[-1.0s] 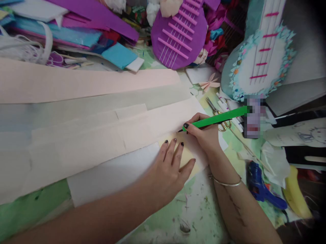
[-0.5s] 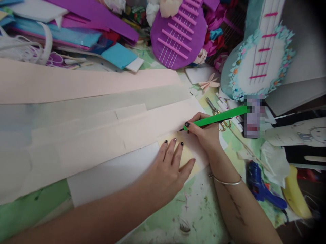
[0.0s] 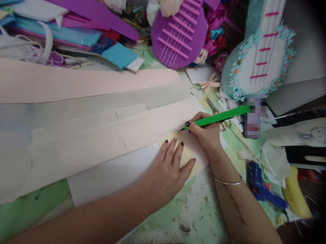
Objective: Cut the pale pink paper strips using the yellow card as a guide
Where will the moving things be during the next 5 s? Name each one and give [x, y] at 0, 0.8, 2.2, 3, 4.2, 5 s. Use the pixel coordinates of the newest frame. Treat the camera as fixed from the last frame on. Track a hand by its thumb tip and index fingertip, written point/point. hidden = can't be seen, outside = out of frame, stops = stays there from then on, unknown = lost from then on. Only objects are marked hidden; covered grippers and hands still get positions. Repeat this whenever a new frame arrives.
green utility knife: [218, 118] [218, 117] [232, 125] [196, 136] [213, 197] [221, 198]
yellow card: [178, 156] [178, 156] [158, 184] [127, 188] stops
left hand: [183, 173]/[193, 158] [184, 173]/[193, 158] [156, 197]/[167, 186] [192, 220]/[199, 174] [191, 220]/[200, 176] [194, 180]/[199, 172]
right hand: [187, 124]/[191, 126] [187, 123]/[192, 126] [212, 112]/[207, 108] [195, 132]/[199, 120] [210, 186]/[205, 179] [214, 187]/[216, 181]

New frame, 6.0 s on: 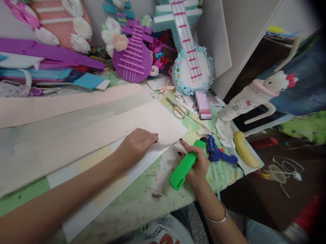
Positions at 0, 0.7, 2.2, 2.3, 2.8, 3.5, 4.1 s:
green utility knife: [187, 165] [173, 167] [153, 179] [153, 179] [151, 179] [182, 183] [165, 113]
pale pink paper strips on translucent backing sheet: [71, 133] [72, 134] [61, 134] [61, 133] [61, 134] [68, 135] [74, 133]
left hand: [153, 141]/[158, 141] [145, 121]/[147, 121] [137, 113]/[144, 115] [135, 112]/[142, 114] [144, 116]/[151, 119] [138, 159]/[144, 154] [137, 120]/[139, 118]
right hand: [181, 153]/[184, 146] [168, 161]/[167, 156] [152, 167]/[153, 167] [151, 167]/[153, 166] [150, 167]/[153, 170] [173, 160]/[174, 162] [158, 108]/[163, 107]

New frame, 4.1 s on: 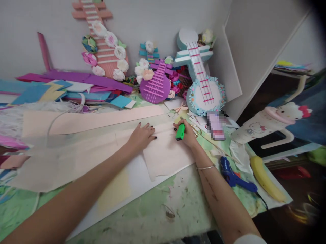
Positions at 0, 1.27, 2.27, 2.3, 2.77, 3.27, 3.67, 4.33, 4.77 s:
green utility knife: [181, 131] [197, 137] [194, 142] stops
pale pink paper strips on translucent backing sheet: [99, 142] [97, 141] [92, 138] stops
left hand: [155, 135]/[156, 134] [152, 189]/[159, 164] [154, 203]/[163, 168] [154, 203]/[163, 169] [153, 202]/[166, 171] [152, 202]/[167, 173] [153, 202]/[168, 172] [152, 200]/[167, 172] [152, 199]/[167, 172]
right hand: [175, 127]/[179, 126] [200, 136]/[191, 134] [165, 154]/[166, 138] [165, 155]/[165, 138] [166, 156]/[164, 140] [168, 169]/[166, 143] [168, 168]/[164, 143] [168, 165]/[168, 141] [168, 165]/[167, 142]

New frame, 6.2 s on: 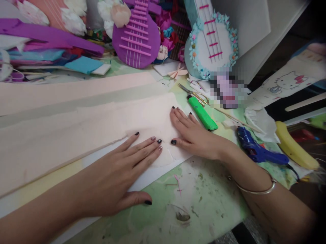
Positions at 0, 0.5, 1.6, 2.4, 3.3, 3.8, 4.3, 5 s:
pale pink paper strips on translucent backing sheet: [57, 126] [59, 126] [55, 125] [52, 129] [39, 127] [39, 125] [36, 124] [29, 123]
left hand: [152, 200]/[165, 152] [150, 200]/[164, 148] [146, 199]/[157, 144] [152, 191]/[155, 150] [116, 83]/[114, 98] [113, 94]/[116, 101] [111, 101]/[116, 105] [118, 101]/[119, 104]
right hand: [172, 140]/[168, 113] [172, 130]/[171, 110] [171, 152]/[161, 124] [174, 150]/[162, 124] [174, 153]/[164, 126] stops

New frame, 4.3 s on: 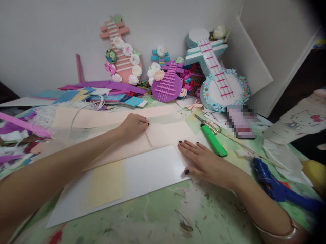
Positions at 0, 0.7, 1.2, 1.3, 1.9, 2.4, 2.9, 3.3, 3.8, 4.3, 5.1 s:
green utility knife: [213, 140] [213, 140] [213, 140] [213, 140] [213, 140] [213, 140] [213, 140] [213, 140] [207, 133] [207, 127] [201, 140]
yellow card: [105, 185] [105, 185] [105, 185] [105, 185] [105, 185] [105, 185] [105, 185] [105, 185] [97, 183] [97, 186] [178, 157]
pale pink paper strips on translucent backing sheet: [105, 134] [106, 133] [109, 134] [109, 134] [109, 128] [106, 122] [109, 125] [97, 129] stops

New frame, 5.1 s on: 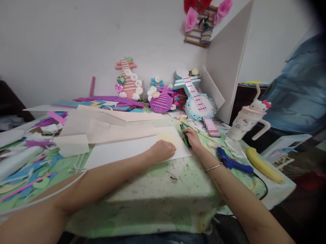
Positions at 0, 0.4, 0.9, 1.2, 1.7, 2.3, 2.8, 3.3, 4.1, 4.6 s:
green utility knife: [185, 136] [191, 126] [184, 136] [179, 138] stops
left hand: [174, 153]/[173, 147] [173, 159]/[170, 156] [165, 159]/[168, 152] [163, 157]/[164, 148] [163, 157]/[165, 148] [162, 156]/[166, 150] [162, 156]/[166, 150] [162, 156]/[166, 150] [162, 156]/[166, 151] [165, 154]/[164, 153]
right hand: [186, 133]/[181, 131] [191, 128]/[193, 121] [178, 134]/[176, 127] [179, 145]/[173, 141] [181, 145]/[175, 140] [185, 145]/[176, 141] stops

